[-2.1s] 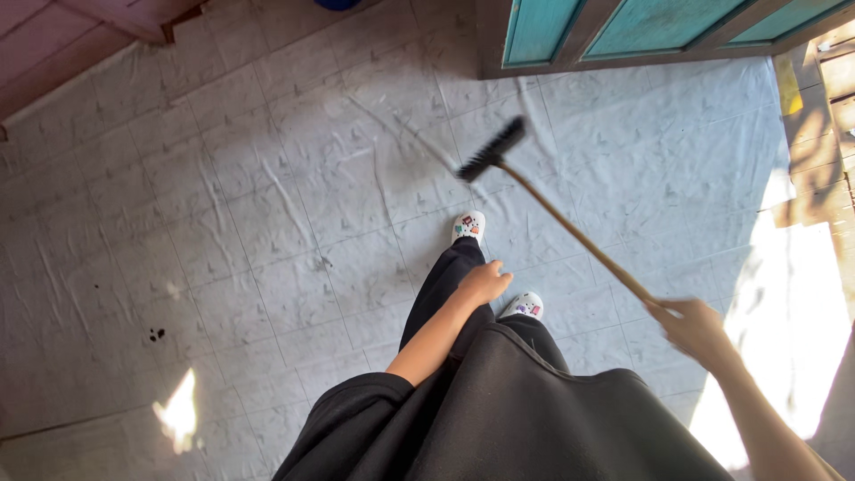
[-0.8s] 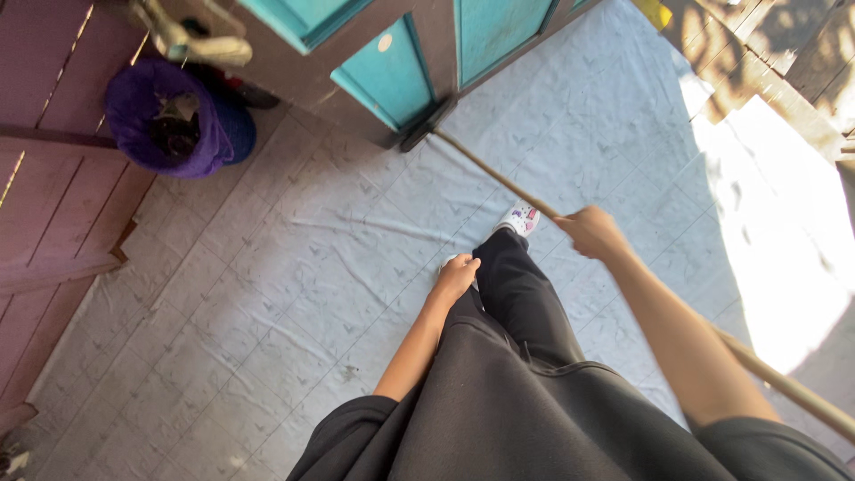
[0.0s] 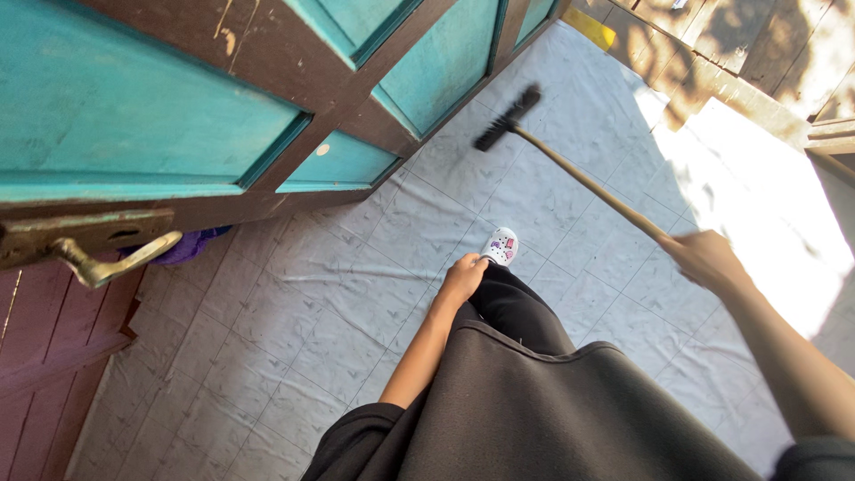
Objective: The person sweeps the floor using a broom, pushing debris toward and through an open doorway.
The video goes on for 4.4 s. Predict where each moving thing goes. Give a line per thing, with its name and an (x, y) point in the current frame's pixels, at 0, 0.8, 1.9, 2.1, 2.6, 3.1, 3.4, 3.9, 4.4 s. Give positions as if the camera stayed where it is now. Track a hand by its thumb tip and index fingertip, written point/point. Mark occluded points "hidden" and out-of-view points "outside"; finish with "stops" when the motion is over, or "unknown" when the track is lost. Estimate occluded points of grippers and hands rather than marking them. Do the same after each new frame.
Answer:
black-bristled broom with wooden handle: (594, 187) (650, 232) (483, 410) (446, 439) (497, 239) (432, 356) (351, 450) (518, 273) (524, 290)
left hand: (484, 260)/(478, 255) (483, 231)/(477, 225) (440, 247)/(437, 237) (437, 238)/(434, 229) (414, 222)/(415, 211) (413, 298)/(417, 284) (395, 330)/(404, 317) (475, 224)/(477, 210) (468, 254)/(472, 243)
right hand: (657, 242)/(664, 247) (681, 303)/(688, 314) (435, 463)/outside (406, 477)/outside (462, 279)/(451, 294) (377, 417)/(367, 414) outside (474, 311)/(457, 320) (460, 329)/(452, 327)

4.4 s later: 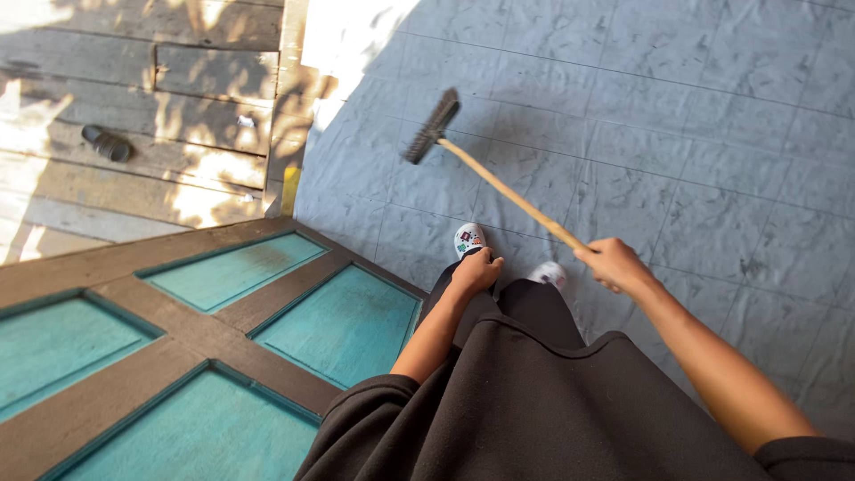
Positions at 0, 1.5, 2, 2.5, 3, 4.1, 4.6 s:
black-bristled broom with wooden handle: (516, 198) (634, 197) (663, 263) (532, 195) (726, 239) (743, 143) (581, 106)
left hand: (500, 259)/(489, 253) (509, 263)/(498, 257) (487, 271)/(476, 268) (505, 270)/(494, 261) (512, 273)/(501, 264) (521, 237)/(508, 233) (557, 161)/(542, 164)
right hand: (578, 252)/(581, 257) (668, 275)/(671, 282) (694, 328)/(706, 330) (567, 254)/(574, 258) (725, 313)/(730, 322) (779, 220)/(785, 230) (649, 137)/(658, 136)

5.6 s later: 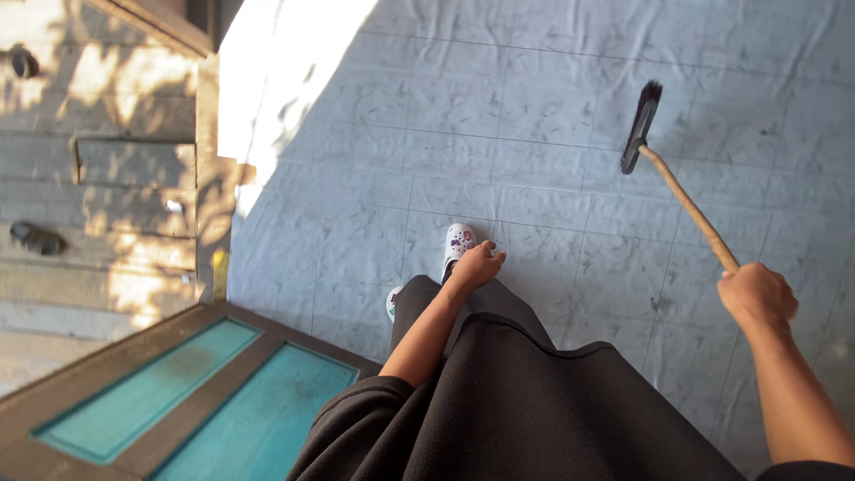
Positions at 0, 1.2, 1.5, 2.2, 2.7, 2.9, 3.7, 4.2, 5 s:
black-bristled broom with wooden handle: (691, 207) (673, 236) (599, 217) (579, 169) (453, 193) (376, 216) (606, 156) (339, 223) (636, 58)
left hand: (501, 254)/(490, 246) (495, 278)/(487, 260) (475, 263)/(467, 248) (460, 259)/(449, 245) (415, 277)/(402, 269) (424, 268)/(410, 257) (433, 267)/(421, 255) (399, 270)/(386, 260) (423, 194)/(412, 188)
right hand: (723, 273)/(731, 285) (678, 305)/(686, 314) (570, 301)/(575, 299) (623, 235)/(630, 242) (504, 231)/(509, 223) (437, 236)/(449, 234) (644, 212)/(656, 217) (403, 242)/(417, 238) (682, 107)/(698, 113)

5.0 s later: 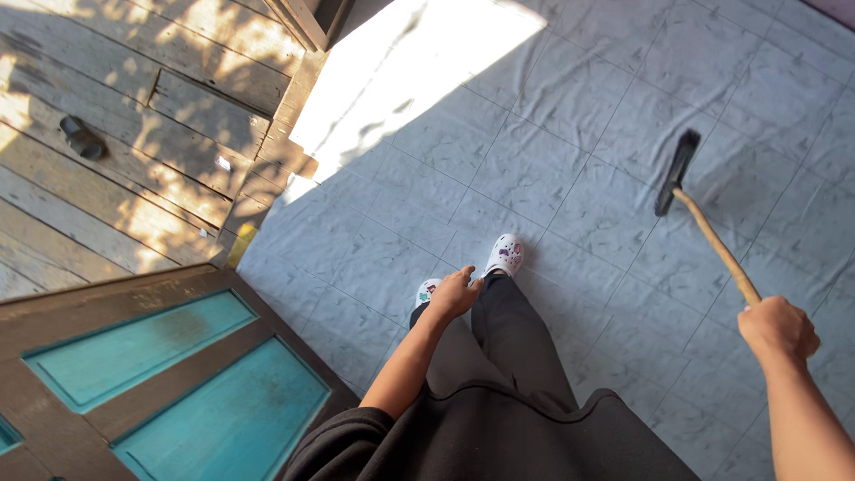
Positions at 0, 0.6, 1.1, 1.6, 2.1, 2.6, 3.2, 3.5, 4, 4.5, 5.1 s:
black-bristled broom with wooden handle: (719, 246) (453, 205) (677, 158) (591, 210) (508, 181) (727, 178) (464, 200) (534, 163) (698, 127) (406, 194) (622, 121)
left hand: (480, 280)/(469, 267) (482, 270)/(468, 263) (538, 233)/(523, 223) (545, 236)/(532, 228) (536, 224)/(529, 220) (571, 233)/(556, 223) (512, 242)/(498, 237) (531, 234)/(515, 229) (529, 235)/(517, 233) (462, 222)/(450, 218) (498, 216)/(490, 209)
right hand: (746, 310)/(758, 320) (516, 233)/(522, 231) (737, 217)/(741, 225) (642, 252)/(642, 247) (567, 226)/(573, 230) (778, 241)/(787, 254) (528, 228)/(537, 227) (611, 205)/(615, 209) (742, 175)/(758, 179) (466, 212)/(478, 210) (684, 172)/(696, 172)

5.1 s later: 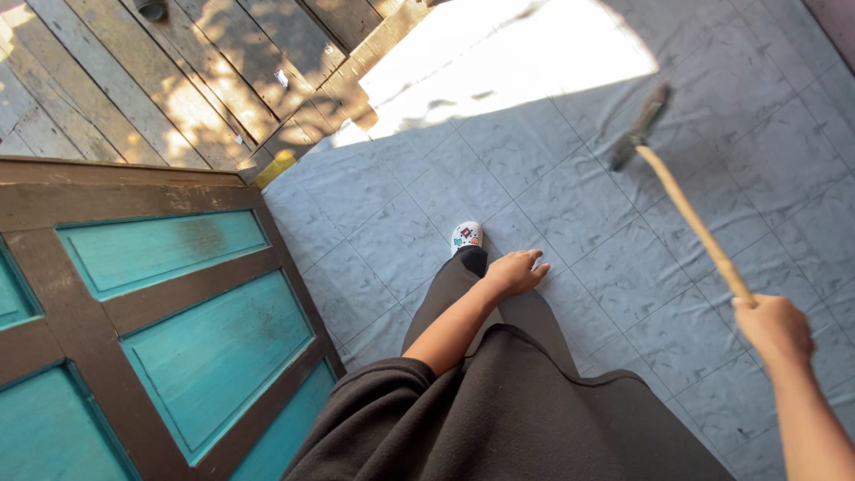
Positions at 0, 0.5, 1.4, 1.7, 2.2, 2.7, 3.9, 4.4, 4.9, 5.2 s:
black-bristled broom with wooden handle: (696, 224) (559, 240) (789, 262) (846, 295) (662, 229) outside (786, 10) outside (666, 1) outside
left hand: (544, 267)/(537, 253) (480, 261)/(471, 248) (595, 266)/(581, 248) (660, 285)/(641, 268) (721, 273)/(705, 262) (818, 264)/(788, 262) (781, 74)/(735, 88) (816, 14)/(768, 39) (797, 12)/(755, 40) outside/(775, 22)
right hand: (733, 300)/(742, 302) (605, 291)/(617, 292) (823, 340)/(827, 346) outside (723, 285)/(718, 289) outside outside outside outside outside

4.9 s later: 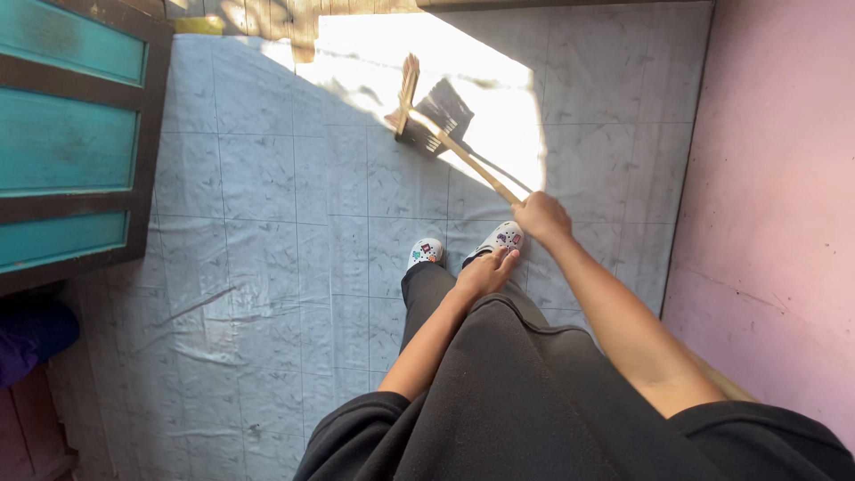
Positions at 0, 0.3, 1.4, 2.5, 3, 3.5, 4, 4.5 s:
black-bristled broom with wooden handle: (477, 167) (553, 158) (448, 87) (575, 10) (819, 43) outside (753, 13) (635, 25)
left hand: (517, 253)/(505, 248) (540, 256)/(526, 247) (493, 122)/(481, 124) (624, 64)/(605, 84) (690, 40)/(660, 60) (607, 56)/(590, 76) (668, 43)/(641, 64) (513, 83)/(501, 96)
right hand: (516, 210)/(527, 212) (611, 233)/(617, 236) (512, 151)/(514, 158) (657, 56)/(661, 73) outside (715, 3)/(717, 23) outside (706, 50)/(718, 68)

